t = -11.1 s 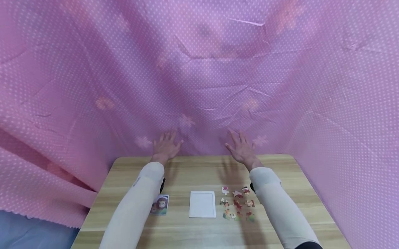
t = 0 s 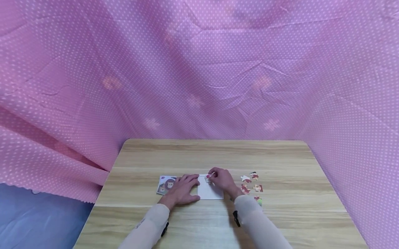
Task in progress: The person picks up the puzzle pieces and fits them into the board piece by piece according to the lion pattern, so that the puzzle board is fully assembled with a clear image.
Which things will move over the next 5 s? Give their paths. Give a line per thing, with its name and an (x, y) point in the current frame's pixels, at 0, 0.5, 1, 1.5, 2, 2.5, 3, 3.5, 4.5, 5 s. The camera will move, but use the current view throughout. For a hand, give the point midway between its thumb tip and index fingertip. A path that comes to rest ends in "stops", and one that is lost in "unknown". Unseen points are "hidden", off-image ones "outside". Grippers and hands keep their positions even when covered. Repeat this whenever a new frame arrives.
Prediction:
right hand: (206, 177) (203, 175) (201, 174) (201, 175) (202, 180) (202, 181) (202, 179) (205, 177) (222, 175) (230, 177)

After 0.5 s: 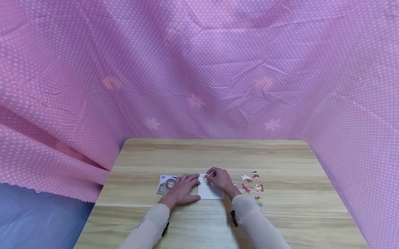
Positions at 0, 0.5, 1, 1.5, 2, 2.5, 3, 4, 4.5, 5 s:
right hand: (204, 176) (203, 176) (202, 176) (204, 182) (204, 183) (203, 181) (206, 178) (224, 176) (232, 178) (240, 178)

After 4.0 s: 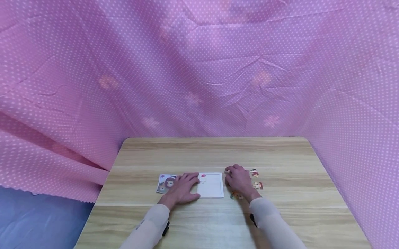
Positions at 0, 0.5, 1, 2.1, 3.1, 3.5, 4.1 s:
white edge puzzle piece with lion mane: hidden hidden hidden (245, 176) (239, 173) (230, 173) (219, 176)
right hand: (223, 172) (230, 174) (238, 174) (242, 175) (235, 171) (226, 172) (215, 175)

